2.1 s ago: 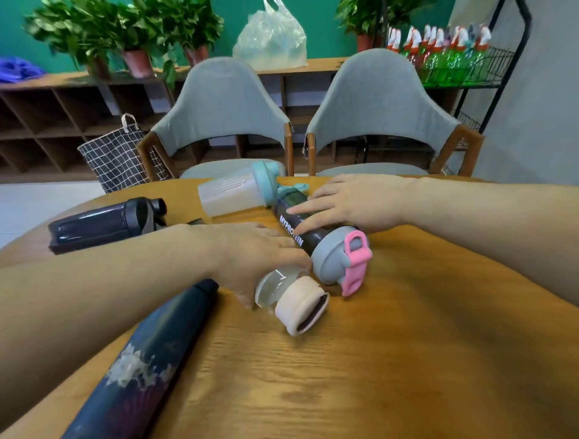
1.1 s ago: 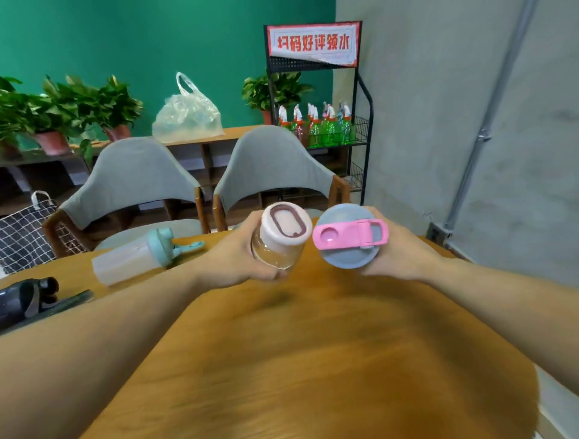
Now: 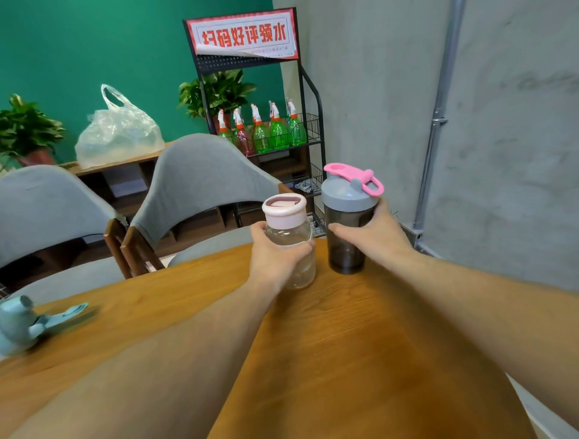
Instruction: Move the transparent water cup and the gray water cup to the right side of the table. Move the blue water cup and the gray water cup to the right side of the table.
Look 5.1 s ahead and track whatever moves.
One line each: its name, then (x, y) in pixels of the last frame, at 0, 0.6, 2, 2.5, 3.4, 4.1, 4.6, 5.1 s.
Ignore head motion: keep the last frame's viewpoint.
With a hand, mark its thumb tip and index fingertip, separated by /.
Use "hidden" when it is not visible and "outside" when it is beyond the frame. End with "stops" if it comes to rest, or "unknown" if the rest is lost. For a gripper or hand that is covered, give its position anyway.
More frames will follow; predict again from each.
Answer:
gray shaker cup with pink cap: (348, 220) (342, 219) (338, 201) stops
blue patterned thermos: outside outside outside outside outside outside outside (152, 377)
gray shaker cup with pink cap: outside outside outside outside outside outside (97, 267) (311, 266)
left hand: (315, 242)/(272, 217) (329, 240)/(280, 221) outside outside outside outside outside (184, 419)/(136, 301)
right hand: (330, 225)/(362, 198) (326, 233)/(354, 205) outside outside outside outside outside (256, 336)/(313, 256)

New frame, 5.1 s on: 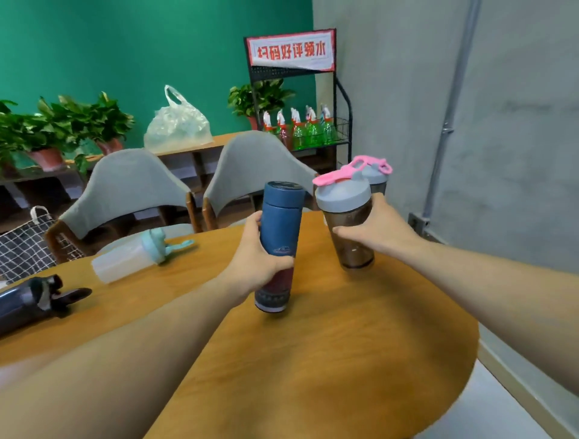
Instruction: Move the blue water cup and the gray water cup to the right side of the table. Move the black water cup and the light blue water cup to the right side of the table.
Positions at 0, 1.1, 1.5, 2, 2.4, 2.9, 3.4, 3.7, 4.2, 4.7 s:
blue patterned thermos: (279, 247) (362, 210) (362, 210) (364, 181) stops
gray shaker cup with pink cap: (347, 220) (393, 207) (391, 201) stops
black shaker cup: (25, 304) (25, 304) (25, 304) (25, 304) (25, 304) (14, 310) (37, 308) (50, 304) (93, 286) (128, 279)
frosted shaker cup with light blue lid: (131, 256) (131, 256) (131, 256) (131, 256) (131, 256) (123, 258) (139, 256) (162, 259) (187, 260) (209, 273)
left hand: (298, 261)/(273, 211) (374, 223)/(345, 189) (375, 223)/(335, 193) (282, 249)/(277, 240) (152, 296)/(155, 281) (42, 311)/(38, 269) (30, 319)/(29, 271) (47, 313)/(41, 267) (86, 296)/(75, 255) (126, 278)/(105, 245)
right hand: (330, 230)/(356, 202) (379, 213)/(402, 198) (385, 226)/(410, 218) (289, 253)/(296, 249) (177, 282)/(176, 260) (100, 258)/(125, 231) (102, 253)/(116, 241) (125, 257)/(138, 247) (164, 273)/(156, 234) (177, 283)/(182, 239)

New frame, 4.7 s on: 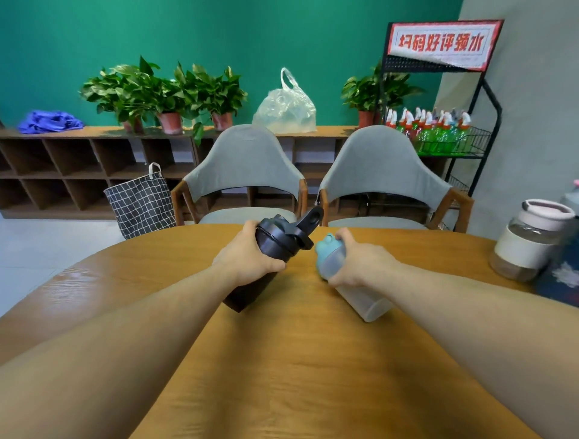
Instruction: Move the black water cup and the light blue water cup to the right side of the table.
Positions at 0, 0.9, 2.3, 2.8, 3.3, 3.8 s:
black shaker cup: (262, 261) (532, 292) outside outside outside outside
frosted shaker cup with light blue lid: (353, 279) outside outside outside outside outside
left hand: (287, 266)/(264, 222) outside/(527, 237) outside outside outside outside
right hand: (329, 283)/(335, 234) outside outside outside outside outside

